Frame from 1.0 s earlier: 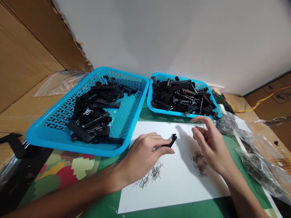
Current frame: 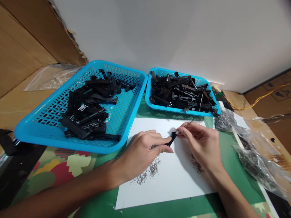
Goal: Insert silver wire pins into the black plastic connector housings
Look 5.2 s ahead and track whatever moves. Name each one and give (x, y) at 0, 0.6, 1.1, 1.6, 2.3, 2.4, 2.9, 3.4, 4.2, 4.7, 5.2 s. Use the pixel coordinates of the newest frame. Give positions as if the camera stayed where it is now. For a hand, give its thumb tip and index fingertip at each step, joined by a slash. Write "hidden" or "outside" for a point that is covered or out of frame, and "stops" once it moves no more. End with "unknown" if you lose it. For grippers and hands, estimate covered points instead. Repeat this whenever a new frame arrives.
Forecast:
black plastic connector housing: (170, 141) (167, 136) (169, 124) (170, 123) (183, 120) (197, 101) hidden hidden hidden hidden hidden
black plastic connector housing: hidden hidden hidden hidden hidden hidden hidden (109, 97) (167, 123) (172, 126) (173, 135)
thin metal rod tool: (187, 125) (188, 125) (187, 125) (197, 124) hidden hidden hidden hidden hidden (195, 137) hidden
left hand: (171, 148)/(175, 146) (171, 140)/(174, 136) (165, 131)/(164, 132) (163, 130)/(159, 131) (163, 133)/(161, 117) (158, 127)/(157, 116) (156, 132)/(160, 136) (154, 130)/(159, 134) (164, 128)/(165, 129) (171, 136)/(173, 132) (173, 142)/(173, 146)
right hand: (180, 129)/(180, 134) (182, 127)/(181, 132) (180, 128)/(178, 131) (188, 132)/(189, 133) (196, 116)/(192, 113) (213, 98)/(208, 96) (113, 104)/(114, 101) (112, 104)/(124, 108) (182, 138)/(185, 140) (183, 141)/(186, 145) (174, 145)/(176, 146)

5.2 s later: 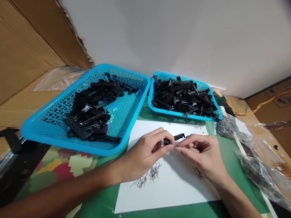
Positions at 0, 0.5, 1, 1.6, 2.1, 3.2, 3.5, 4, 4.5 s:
black plastic connector housing: (175, 138) (174, 135) (167, 133) (177, 136) (175, 144) (174, 145) (173, 146) (171, 146) (177, 138)
thin metal rod tool: hidden hidden hidden (193, 162) hidden hidden (189, 135) (185, 135) (221, 125)
left hand: (175, 145)/(174, 149) (173, 142)/(174, 145) (171, 136)/(170, 141) (175, 148)/(169, 141) (175, 146)/(169, 147) (171, 149)/(175, 147) (171, 150)/(177, 148) (172, 149)/(176, 151) (169, 140)/(170, 136)
right hand: (175, 148)/(177, 150) (178, 146)/(176, 148) (181, 138)/(183, 144) (177, 153)/(176, 154) (171, 153)/(172, 152) (185, 143)/(173, 140) (181, 138)/(182, 140) (178, 138)/(178, 147) (212, 131)/(204, 132)

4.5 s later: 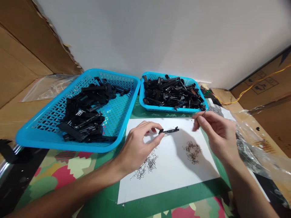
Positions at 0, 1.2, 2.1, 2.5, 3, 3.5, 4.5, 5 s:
black plastic connector housing: (169, 131) (164, 127) (164, 128) (165, 128) (167, 141) (165, 138) stops
thin metal rod tool: (203, 114) hidden (175, 143) (175, 139) hidden hidden hidden hidden
left hand: (162, 134)/(162, 131) (163, 138)/(169, 139) (163, 136)/(161, 147) (164, 137)/(164, 146) (169, 150)/(171, 143) (166, 142)/(168, 148) stops
right hand: (196, 120)/(191, 123) (172, 138)/(173, 141) (168, 141)/(162, 140) (169, 137)/(164, 136) (182, 136)/(187, 141) (173, 136)/(175, 140) (182, 127)/(187, 133) (181, 129)/(178, 131)

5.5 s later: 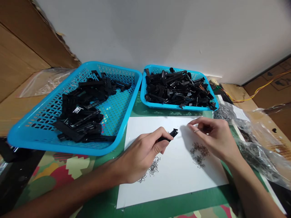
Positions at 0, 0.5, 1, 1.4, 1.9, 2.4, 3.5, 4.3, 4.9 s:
thin metal rod tool: hidden hidden hidden (205, 136) (190, 127) (189, 127) (181, 134) (179, 143) (195, 125)
left hand: (169, 141)/(170, 145) (169, 140)/(170, 143) (169, 140)/(169, 146) (169, 142)/(170, 147) (170, 144)/(170, 149) stops
right hand: (191, 127)/(188, 129) (218, 114)/(229, 128) (193, 127)/(191, 131) (202, 127)/(182, 129) (185, 124)/(181, 135) (183, 125)/(181, 135) (180, 136)/(180, 141) (179, 137)/(180, 145) (191, 125)/(188, 126)

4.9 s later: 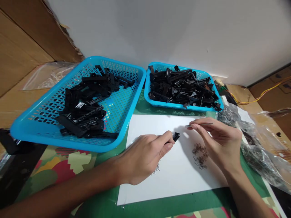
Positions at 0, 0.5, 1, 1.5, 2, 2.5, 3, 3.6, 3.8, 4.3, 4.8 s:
black plastic connector housing: hidden hidden hidden hidden hidden (94, 114) (177, 129) (172, 123) (172, 124) (169, 123) (168, 133)
thin metal rod tool: (199, 125) (191, 126) (192, 127) hidden hidden hidden hidden hidden hidden hidden hidden
left hand: (172, 144)/(171, 150) (172, 142)/(171, 149) (170, 138)/(170, 145) (163, 132)/(163, 122) (158, 144)/(163, 135) (154, 142)/(159, 135) (167, 130)/(173, 124) (168, 125)/(169, 122) (168, 129)/(168, 124) (170, 132)/(173, 129) (174, 137)/(173, 140)
right hand: (195, 125)/(191, 126) (186, 128)/(185, 131) (190, 127)/(186, 130) (195, 113)/(187, 116) (106, 112)/(98, 106) (112, 110)/(111, 111) (192, 128)/(185, 127) (194, 143)/(194, 148) (194, 139)/(195, 146) (189, 131)/(188, 132) (178, 138)/(173, 139)

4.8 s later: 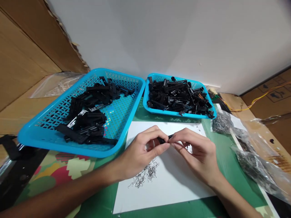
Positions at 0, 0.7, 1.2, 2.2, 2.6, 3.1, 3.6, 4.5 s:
thin metal rod tool: hidden (186, 158) hidden hidden hidden hidden (186, 129) (185, 132)
left hand: (171, 144)/(170, 146) (169, 144)/(173, 145) (168, 144)/(165, 153) (167, 150)/(172, 144) (167, 150)/(173, 147) (165, 148)/(172, 144) (166, 149)/(172, 144) (162, 148)/(170, 143)
right hand: (175, 144)/(169, 145) (179, 146)/(169, 144) (176, 150)/(168, 148) (178, 138)/(180, 143) (177, 137)/(179, 144) (184, 133)/(173, 129) (183, 127)/(180, 129) (180, 129)/(176, 134)

